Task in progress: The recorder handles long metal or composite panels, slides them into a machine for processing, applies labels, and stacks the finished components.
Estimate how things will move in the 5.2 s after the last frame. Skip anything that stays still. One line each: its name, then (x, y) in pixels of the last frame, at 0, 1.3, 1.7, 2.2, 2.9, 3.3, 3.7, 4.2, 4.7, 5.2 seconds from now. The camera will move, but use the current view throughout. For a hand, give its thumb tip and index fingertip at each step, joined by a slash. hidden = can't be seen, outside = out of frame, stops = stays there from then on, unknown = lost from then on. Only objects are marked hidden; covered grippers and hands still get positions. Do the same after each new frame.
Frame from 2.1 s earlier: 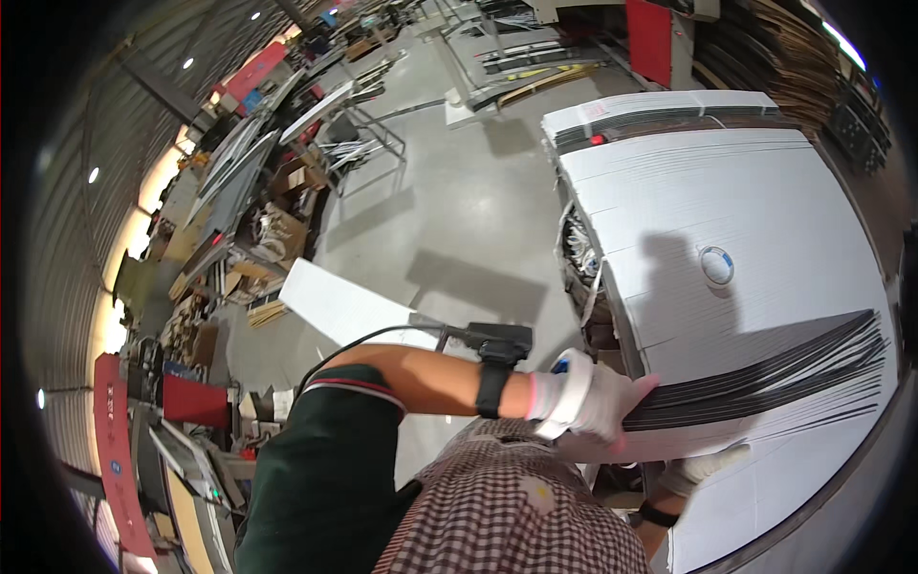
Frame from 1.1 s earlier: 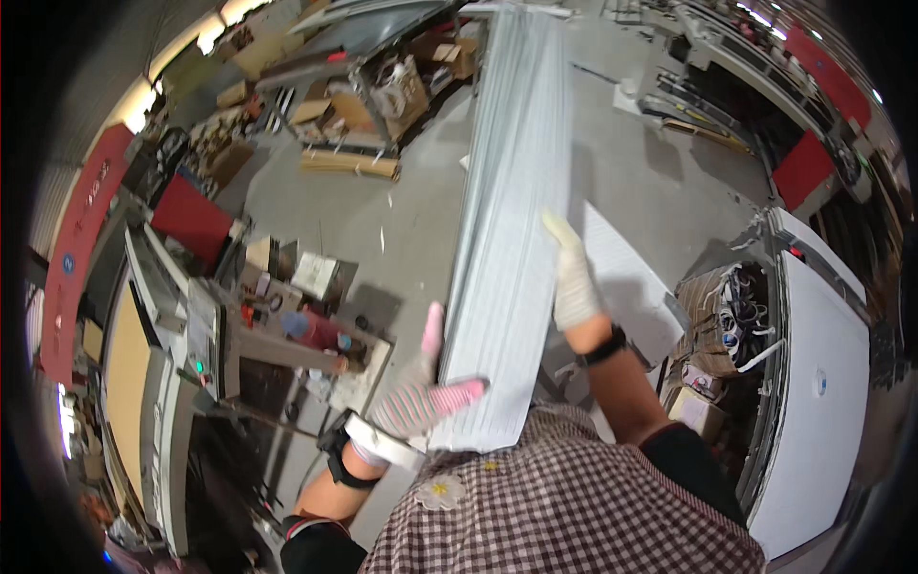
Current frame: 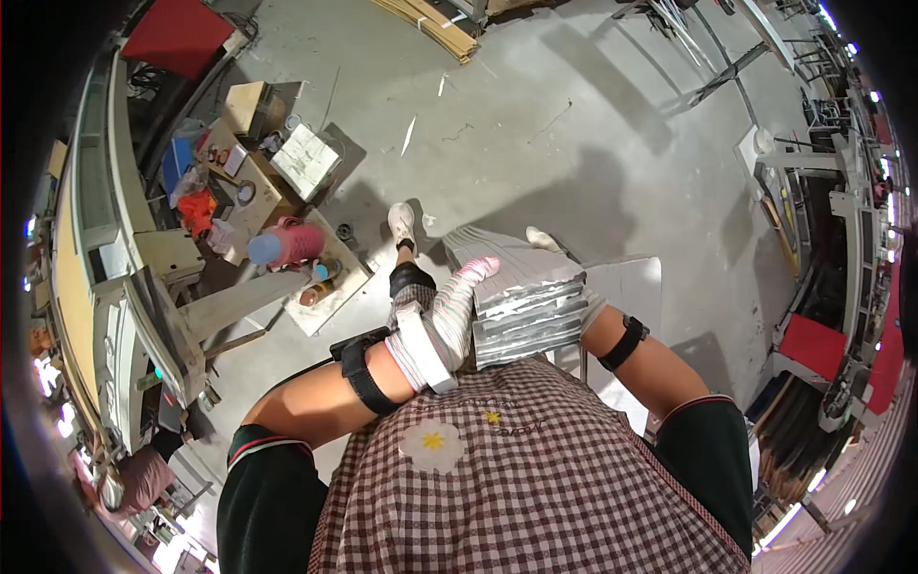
stack of long white panels: (516, 287) (536, 169) (534, 173) (530, 193) (531, 179) (518, 180) (529, 193) (523, 219) (511, 110) outside
white tape roll with blue core: (423, 349) (461, 221) (457, 219) (470, 242) (463, 218) (461, 213) (491, 235) (481, 248) (457, 141) outside
left hand: (499, 255)/(515, 259) (513, 137)/(526, 176) (501, 120)/(522, 172) (521, 161)/(529, 194) (500, 152)/(514, 179) (487, 146)/(511, 172) (493, 170)/(515, 191) (501, 214)/(513, 230) (472, 91)/(486, 106) outside
right hand: (530, 225)/(489, 248) (561, 117)/(550, 150) (574, 129)/(560, 159) (556, 155)/(542, 189) (527, 125)/(513, 162) (504, 129)/(500, 160) (498, 142)/(494, 171) (490, 165)/(495, 192) (493, 74)/(490, 89) outside

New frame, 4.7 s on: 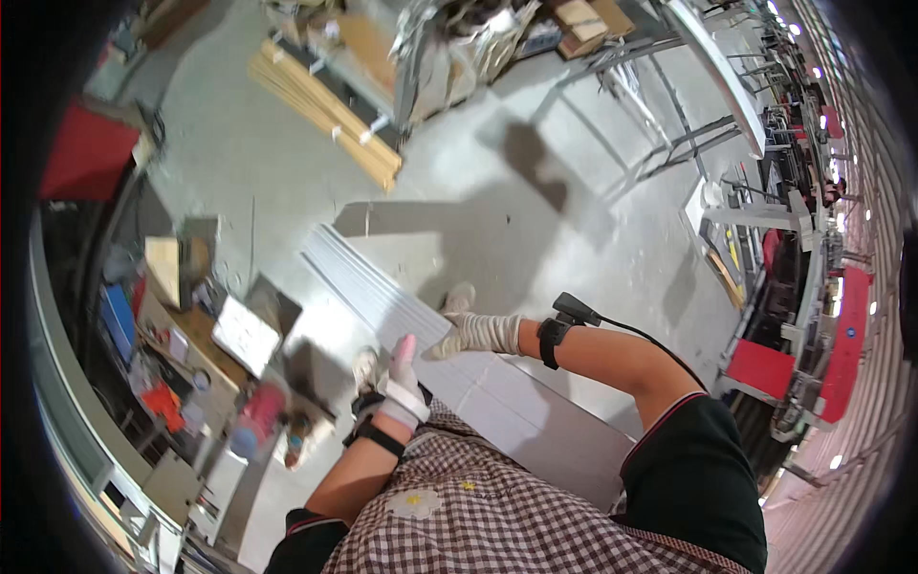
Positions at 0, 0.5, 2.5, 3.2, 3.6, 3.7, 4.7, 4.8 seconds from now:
stack of long white panels: (452, 366) (534, 82) outside outside outside outside outside outside
white tape roll with blue core: (403, 400) (542, 177) outside outside outside outside outside outside
left hand: (408, 334)/(423, 329) (525, 83)/(527, 74) outside outside outside outside outside outside
right hand: (432, 356)/(426, 335) (619, 171)/(620, 89) outside outside outside outside outside outside

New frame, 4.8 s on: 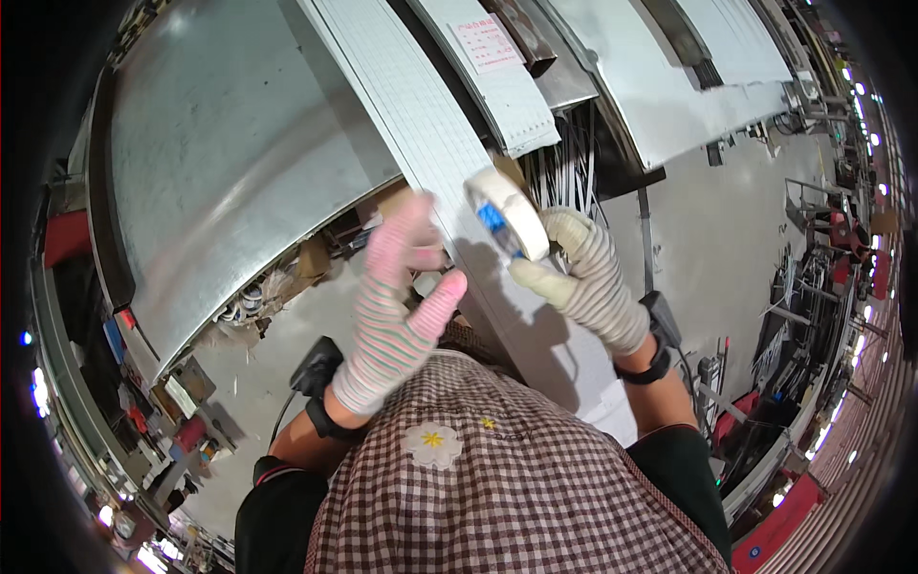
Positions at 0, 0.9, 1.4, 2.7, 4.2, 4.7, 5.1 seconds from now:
stack of long white panels: (456, 208) (456, 208) (456, 208) (477, 243) (485, 229) (486, 231) (489, 235)
white tape roll with blue core: (505, 215) (481, 274) (531, 198) (502, 227) (551, 240) (553, 219) (550, 227)
left hand: (474, 277)/(455, 205) (438, 257)/(435, 260) (440, 238)/(441, 235) (483, 246)/(490, 210) (493, 293)/(455, 258) (482, 285)/(454, 256) (497, 293)/(453, 255)
right hand: (512, 270)/(525, 242) (503, 320)/(502, 282) (510, 214)/(534, 188) (510, 236)/(508, 226) (556, 257)/(545, 248) (525, 254)/(540, 230) (527, 243)/(541, 227)

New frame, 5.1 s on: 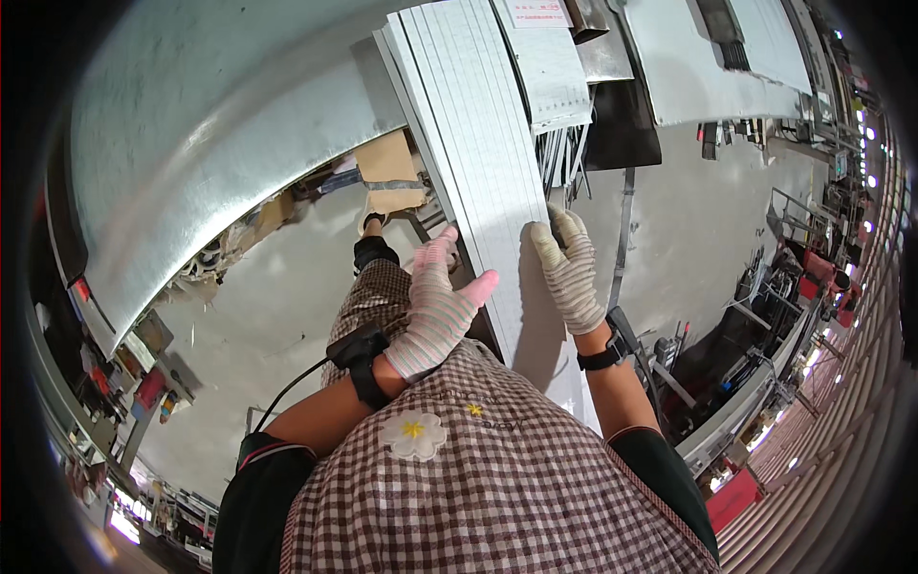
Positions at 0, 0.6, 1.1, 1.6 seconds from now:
left hand: (490, 277)/(444, 227) (494, 277)/(465, 233) (501, 255)/(470, 207) (473, 166)/(420, 140)
right hand: (531, 228)/(544, 209) (534, 233)/(535, 212) (534, 234)/(536, 210) (512, 199)/(535, 177)

